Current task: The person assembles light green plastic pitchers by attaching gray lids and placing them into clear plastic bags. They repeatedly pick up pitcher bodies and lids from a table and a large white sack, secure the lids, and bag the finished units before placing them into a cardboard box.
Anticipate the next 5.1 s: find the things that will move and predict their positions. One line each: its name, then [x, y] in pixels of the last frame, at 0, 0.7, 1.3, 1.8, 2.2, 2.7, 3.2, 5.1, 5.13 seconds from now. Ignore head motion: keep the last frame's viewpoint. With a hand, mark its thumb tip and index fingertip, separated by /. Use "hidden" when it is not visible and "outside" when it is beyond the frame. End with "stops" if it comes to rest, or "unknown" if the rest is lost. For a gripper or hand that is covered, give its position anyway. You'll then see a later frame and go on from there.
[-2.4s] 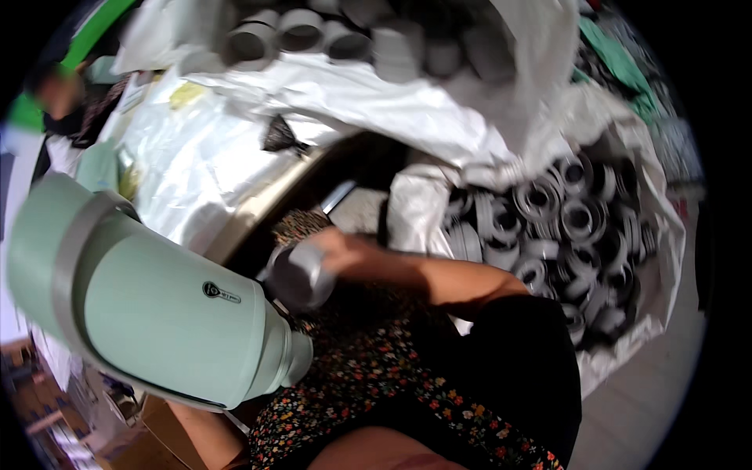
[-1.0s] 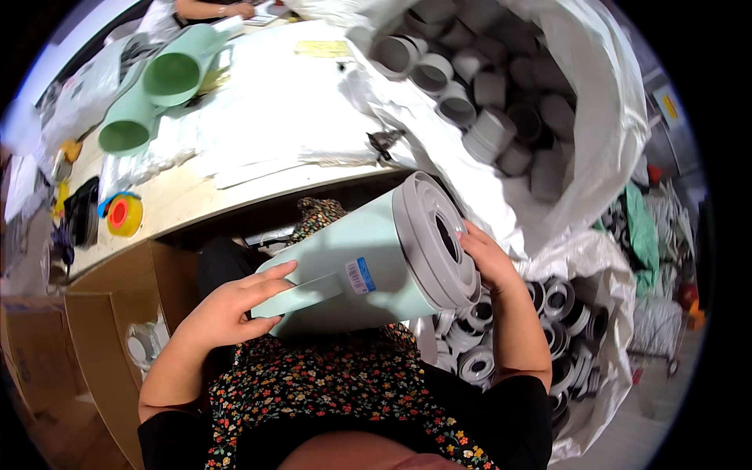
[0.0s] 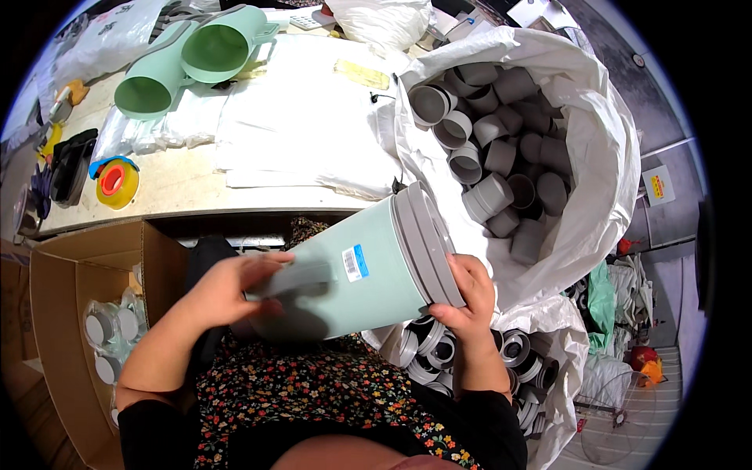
light green pitcher: [335, 276] [354, 304] [366, 297] [413, 314] [286, 299] [249, 242] hidden [307, 240] [307, 236]
gray cup-shaped cap: hidden hidden [282, 364] [321, 387] [253, 339] [188, 280] hidden hidden hidden
gray round lid with hole: [428, 244] [399, 209] [388, 208] [389, 200] [397, 228] [378, 245] hidden [369, 162] [366, 157]
clear plastic bag: hidden hidden hidden hidden hidden [271, 118] [271, 118] [324, 204] [323, 203]
left hand: [274, 303]/[283, 266] [285, 330]/[282, 298] [269, 272]/[269, 251] [274, 270]/[272, 245] [222, 232]/[222, 220] [254, 227]/[296, 219] unknown
right hand: [424, 311]/[444, 255] [428, 270]/[411, 226] [467, 141]/[427, 120] [435, 240]/[413, 203] [470, 222]/[425, 226] [329, 137]/[331, 132] [294, 138]/[297, 134] [319, 328]/[312, 306] [310, 330]/[302, 309]

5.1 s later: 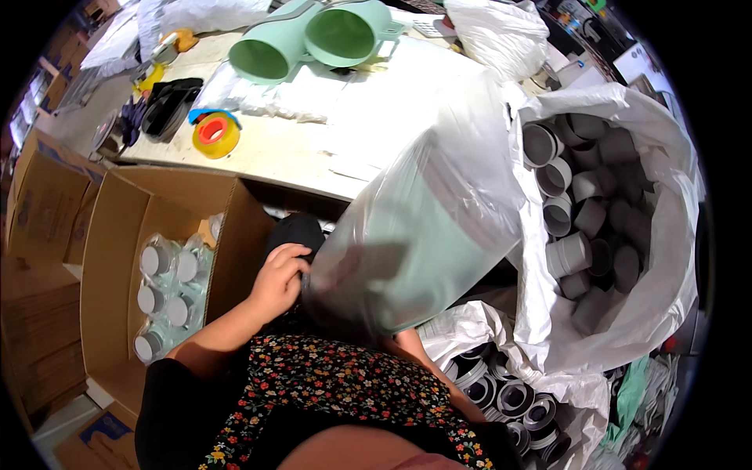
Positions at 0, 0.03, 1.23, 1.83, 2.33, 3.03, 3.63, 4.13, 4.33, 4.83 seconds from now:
light green pitcher: [405, 247] [407, 243] [167, 255] [188, 251] stops
gray cup-shaped cap: hidden hidden [141, 244] [174, 232] stops
clear plastic bag: [429, 217] [428, 216] [165, 245] [186, 247] stops
light green pitcher: [273, 45] [273, 45] [273, 45] [273, 45] [287, 95] [446, 310] [374, 246] [364, 241] [352, 237] [383, 201]
gray cup-shaped cap: [569, 254] [569, 254] [569, 254] [569, 254] [569, 254] [569, 254] [586, 239] [546, 256] [545, 266] [366, 333]
left hand: [304, 275]/[310, 268] [307, 278]/[314, 266] [206, 231]/[203, 231] [216, 241]/[219, 228] [240, 236]/[239, 234] [384, 305]/[400, 248] [347, 212]/[343, 217] [335, 216]/[335, 209] [314, 209]/[316, 208] [315, 231]/[320, 190]
right hand: [375, 333]/[376, 309] [366, 331]/[365, 309] [347, 259]/[341, 248] [285, 84]/[307, 60] [346, 126]/[351, 108] [483, 288]/[480, 271] [565, 255]/[577, 239] [559, 272]/[562, 264] [563, 278]/[572, 255] [401, 326]/[382, 320]

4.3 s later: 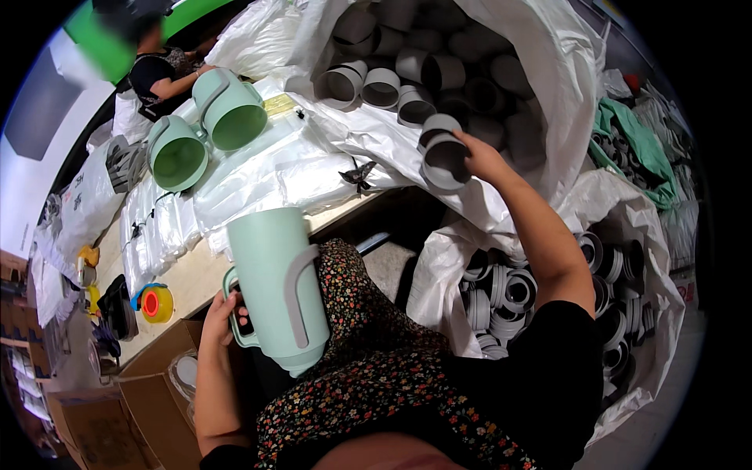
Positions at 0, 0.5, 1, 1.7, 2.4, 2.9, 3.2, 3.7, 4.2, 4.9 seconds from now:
light green pitcher: [278, 288] [266, 254] [285, 267] [344, 288] [339, 295] [362, 290] [348, 282] [348, 281] [321, 293] [304, 281]
gray cup-shaped cap: [445, 161] [333, 348] [324, 353] [313, 356] [297, 360] [308, 361] [313, 361] [318, 364] [295, 361] hidden
gray round lid with hole: hidden [520, 290] [520, 290] [495, 277] [409, 231] [437, 229] [381, 207] [360, 201] [370, 206] [348, 218]
left hand: [233, 293]/[237, 291] [208, 315]/[200, 288] [235, 315]/[226, 295] [286, 348]/[281, 322] [329, 313]/[319, 295] [344, 318]/[338, 301] [309, 294]/[302, 281] [316, 301]/[306, 286] [259, 279]/[271, 261] [275, 274]/[294, 261]
right hand: [469, 154]/[457, 129] [357, 322]/[348, 327] [497, 313]/[506, 310] [506, 289]/[506, 275] [434, 278]/[421, 231] [394, 173]/[385, 188] [420, 123]/[388, 137] [378, 208]/[362, 186] [416, 186]/[393, 210] [277, 193]/[276, 190]

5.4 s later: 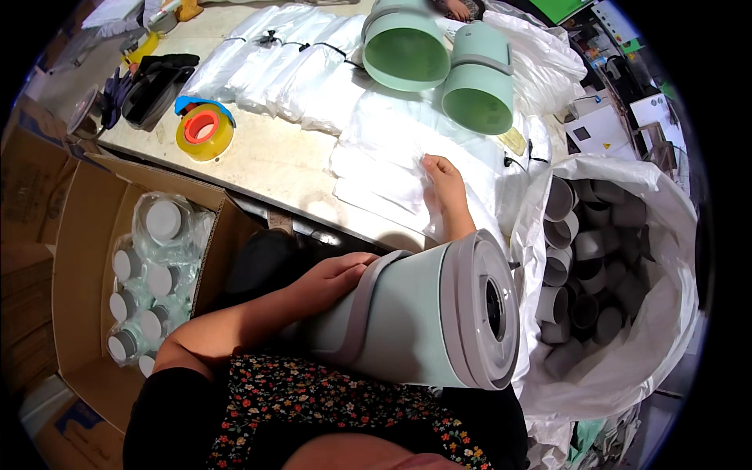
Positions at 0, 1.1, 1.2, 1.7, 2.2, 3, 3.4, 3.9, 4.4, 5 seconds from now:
light green pitcher: [394, 317] [382, 322] [392, 328] [396, 353] [396, 353] [341, 280] [113, 295] [138, 251] [116, 229] [102, 261]
gray cup-shaped cap: hidden hidden hidden hidden hidden [290, 364] [170, 401] [132, 340] [104, 273] [85, 306]
gray round lid with hole: [482, 309] [470, 313] [478, 321] [477, 347] [477, 347] [385, 184] [50, 281] hidden hidden hidden
clear plastic bag: [405, 153] [393, 145] [403, 145] [418, 166] [463, 310] [353, 257] [134, 286] [143, 245] [121, 225] [105, 261]
left hand: [367, 270]/[383, 263] [360, 272]/[368, 267] [369, 279]/[375, 275] [423, 230]/[420, 232] [392, 286]/[404, 285] [323, 295]/[319, 264] [67, 322]/[60, 307] [156, 221]/[157, 216] [134, 239]/[128, 224] [121, 346]/[109, 338]
right hand: [426, 158]/[423, 163] [425, 149]/[425, 159] [428, 179]/[427, 187] [434, 227]/[439, 225] [493, 398]/[500, 375] [329, 365]/[320, 348] [341, 341]/[337, 324] [333, 300]/[328, 291] [341, 249]/[334, 240] [229, 259]/[235, 252]

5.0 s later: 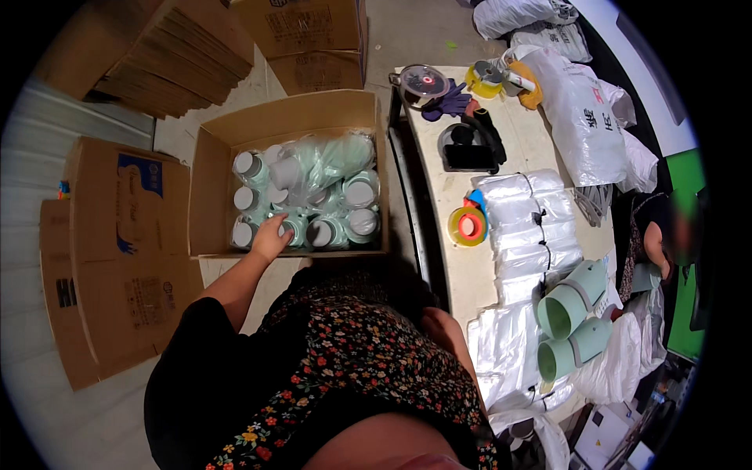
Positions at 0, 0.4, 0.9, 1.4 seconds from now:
light green pitcher: [323, 162] [323, 162] [320, 160] [330, 146]
gray cup-shaped cap: [286, 174] [286, 174] [293, 157] [319, 125]
left hand: [291, 234]/[285, 217] [286, 218]/[273, 186] [300, 180]/[294, 148] [320, 140]/[320, 113]
right hand: [430, 320]/[428, 311] [363, 226]/[366, 222] [372, 218]/[374, 217] [366, 215]/[370, 216]

